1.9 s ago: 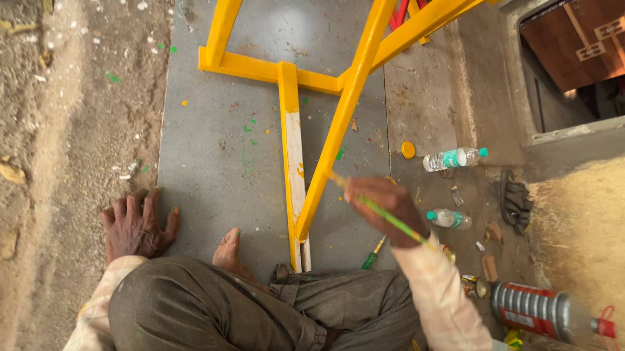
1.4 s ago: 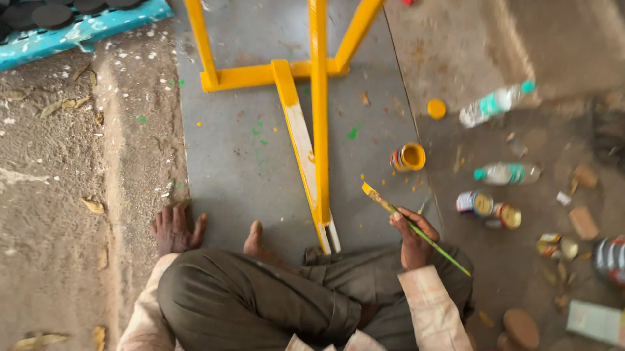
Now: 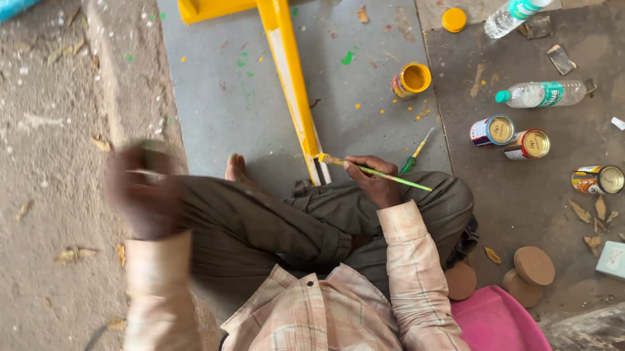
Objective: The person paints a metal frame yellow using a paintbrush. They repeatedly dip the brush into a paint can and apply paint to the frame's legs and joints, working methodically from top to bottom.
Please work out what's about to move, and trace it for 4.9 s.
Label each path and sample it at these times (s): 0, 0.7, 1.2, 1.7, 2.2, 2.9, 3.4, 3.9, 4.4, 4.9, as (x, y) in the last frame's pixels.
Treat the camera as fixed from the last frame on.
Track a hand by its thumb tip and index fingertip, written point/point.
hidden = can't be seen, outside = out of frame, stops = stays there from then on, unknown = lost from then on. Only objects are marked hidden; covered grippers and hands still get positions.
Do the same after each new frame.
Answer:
green-handled paintbrush: (373, 172) (334, 166) (333, 160) (343, 153) (354, 154) (360, 163) (439, 78) (428, 75) (447, 94) (394, 142)
left hand: (169, 160)/(167, 156) (203, 174)/(183, 159) (208, 178)/(190, 164) (210, 178)/(193, 164) (210, 179)/(193, 165) (207, 187)/(189, 172) (212, 177)/(194, 167) (215, 179)/(195, 169) (215, 181)/(194, 167) (209, 186)/(188, 171)
right hand: (348, 164)/(350, 157) (312, 163)/(312, 153) (307, 159)/(307, 151) (322, 150)/(324, 144) (332, 149)/(334, 143) (336, 155)/(336, 152) (419, 64)/(422, 62) (408, 63)/(411, 63) (431, 79)/(433, 77) (375, 139)/(376, 136)

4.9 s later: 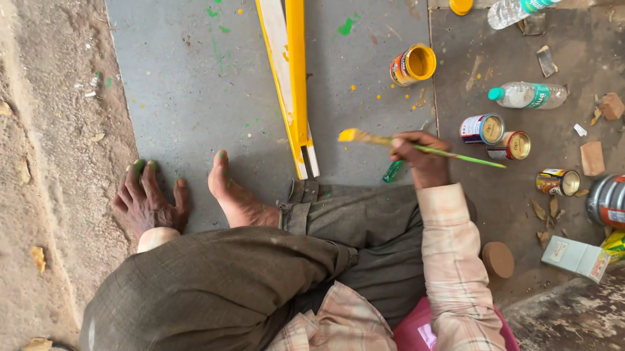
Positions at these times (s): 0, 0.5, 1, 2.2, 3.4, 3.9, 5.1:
green-handled paintbrush: (420, 148) (386, 148) (384, 141) (381, 125) (371, 133) (374, 131) (373, 137)
right hand: (399, 142)/(397, 138) (362, 157)/(357, 152) (363, 152)/(358, 146) (361, 134)/(356, 129) (352, 143)/(347, 138) (350, 145)/(346, 139) (350, 153)/(346, 146)

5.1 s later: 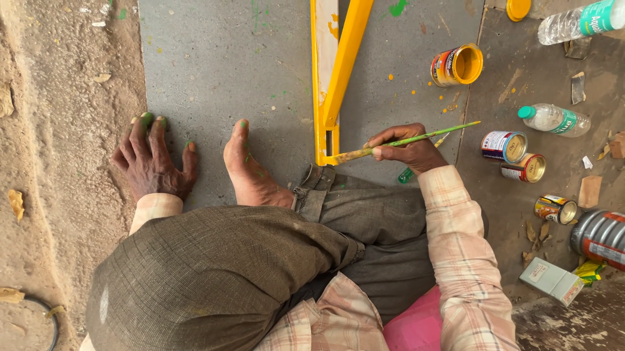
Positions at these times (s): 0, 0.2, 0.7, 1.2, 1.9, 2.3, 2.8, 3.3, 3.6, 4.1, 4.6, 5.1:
green-handled paintbrush: (402, 141) (402, 143) (402, 141) (408, 140) (405, 149) (401, 158) (401, 169) (405, 170) (400, 164) (403, 170) (411, 172) (412, 174)
right hand: (376, 153)/(372, 145) (374, 157)/(370, 149) (378, 148)/(374, 140) (379, 146)/(376, 139) (372, 151)/(372, 144) (367, 163)/(366, 153) (365, 176)/(362, 168) (367, 174)/(366, 166) (364, 167)/(363, 158) (367, 176)/(365, 166) (375, 174)/(375, 165) (373, 173)/(373, 164)

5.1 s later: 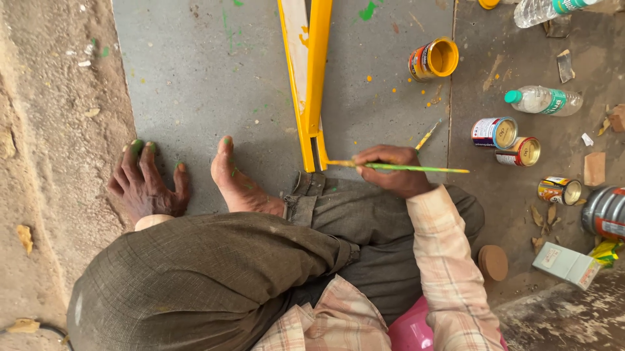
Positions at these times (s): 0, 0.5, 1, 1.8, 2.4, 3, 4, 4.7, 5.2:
green-handled paintbrush: (396, 167) (405, 154) (395, 145) (399, 144) (409, 140) (409, 167) (419, 143) (407, 153) (416, 119)
left hand: (180, 169)/(149, 145) (178, 171)/(145, 148) (182, 168)/(155, 147) (183, 171)/(154, 150) (191, 169)/(161, 149) (192, 171)/(162, 152) (192, 170)/(163, 152) (193, 169)/(163, 150) (195, 172)/(168, 154)
right hand: (360, 170)/(358, 161) (370, 148)/(369, 140) (363, 137)/(361, 132) (371, 137)/(369, 131) (385, 129)/(380, 125) (377, 151)/(374, 149) (393, 129)/(387, 129) (381, 133)/(375, 135) (393, 108)/(384, 106)

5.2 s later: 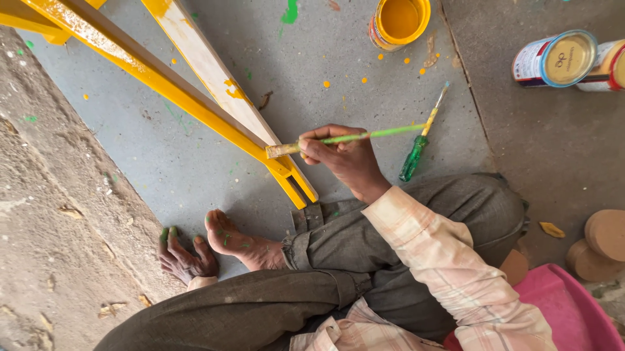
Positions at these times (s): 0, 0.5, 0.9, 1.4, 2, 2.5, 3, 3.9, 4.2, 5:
green-handled paintbrush: (347, 138) (358, 147) (360, 151) (358, 174) (409, 248) (397, 288) (384, 311) (388, 315) (389, 315) (393, 303)
partly painted yellow frame: (142, 68) (142, 68) (142, 68) (142, 68) (142, 68) (142, 68) (142, 68) (168, 132) (142, 124) (73, 113)
left hand: (198, 239)/(175, 233) (202, 243)/(182, 238) (202, 245)/(185, 241) (202, 249)/(187, 245) (186, 281)/(171, 279) (252, 283)/(241, 283) (300, 253)/(278, 255) (271, 262)/(248, 263) (263, 266)/(248, 265) (192, 310)/(174, 316)
right hand: (308, 145)/(303, 141) (325, 146)/(322, 147) (321, 152)/(318, 147) (319, 178)/(319, 176) (381, 236)/(380, 225) (377, 276)/(377, 263) (368, 302)/(366, 290) (368, 307)/(364, 293) (370, 306)/(366, 291) (369, 293)/(368, 280)

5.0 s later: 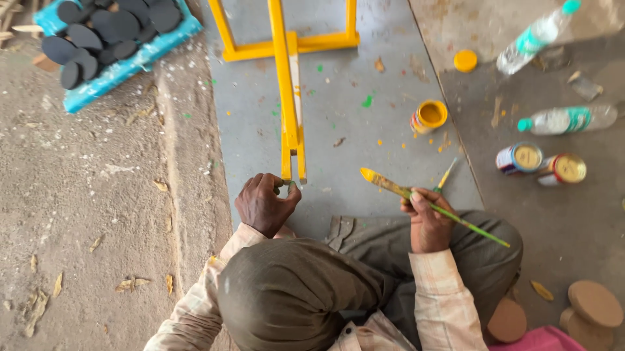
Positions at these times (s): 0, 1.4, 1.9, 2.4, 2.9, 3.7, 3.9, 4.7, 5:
green-handled paintbrush: (433, 207) (307, 134) (303, 123) (297, 117) (345, 135) (366, 137) (362, 136) (480, 119) (463, 97)
partly painted yellow frame: (283, 63) outside outside outside outside outside outside (261, 8) (264, 6)
left hand: (291, 187)/(278, 188) (272, 136)/(256, 133) (260, 130)/(229, 115) (259, 117)/(238, 112) (264, 110)/(245, 112) (265, 107)/(246, 108) (266, 107)/(247, 107) (262, 119)/(245, 120) (266, 119)/(249, 116)
right hand: (418, 196)/(416, 191) (281, 129)/(283, 115) (282, 115)/(281, 104) (279, 111)/(277, 99) (331, 124)/(335, 112) (355, 121)/(352, 125) (347, 120)/(345, 121) (454, 90)/(455, 99) (436, 69)/(438, 82)

